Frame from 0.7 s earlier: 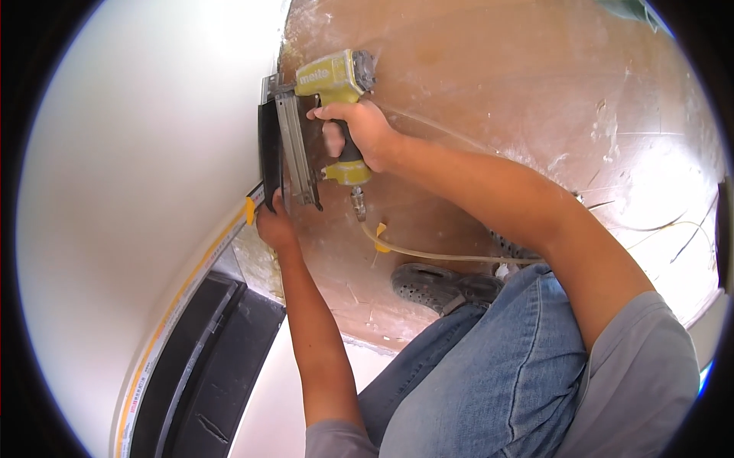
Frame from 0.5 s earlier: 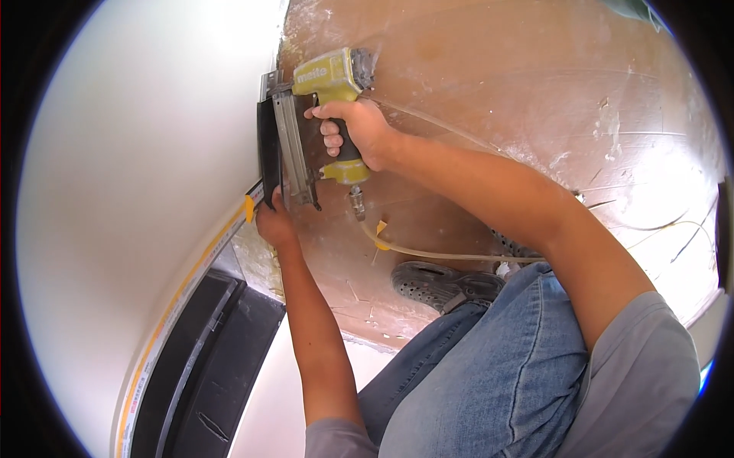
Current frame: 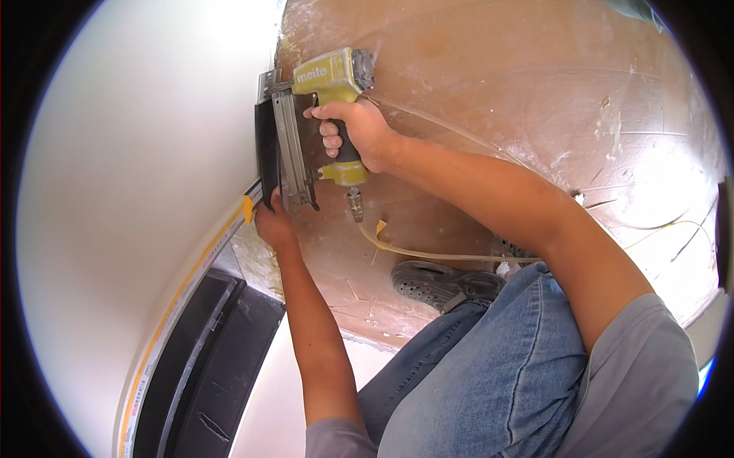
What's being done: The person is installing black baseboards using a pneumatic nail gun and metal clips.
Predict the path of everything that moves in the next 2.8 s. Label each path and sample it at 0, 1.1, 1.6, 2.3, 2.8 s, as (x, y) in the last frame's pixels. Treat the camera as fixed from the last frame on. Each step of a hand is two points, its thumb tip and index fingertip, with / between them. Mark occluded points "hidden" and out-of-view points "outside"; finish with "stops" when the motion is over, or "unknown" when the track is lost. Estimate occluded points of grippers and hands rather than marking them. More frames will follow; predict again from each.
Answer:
yellow pneumatic nail gun: (325, 106) (330, 98) (328, 92) stops
short black baseboard piece: (267, 152) (270, 159) (282, 184) (283, 127) hidden
translucent air hose: (430, 255) (432, 239) (432, 240) (436, 242) (437, 237)
left hand: (275, 188)/(269, 199) (279, 202)/(271, 202) (292, 215)/(286, 213) (276, 125)/(261, 96) (278, 124)/(264, 94)
right hand: (318, 113)/(311, 118) (316, 110)/(323, 114) (318, 99)/(327, 104) (322, 99)/(323, 99) (318, 100)/(317, 101)

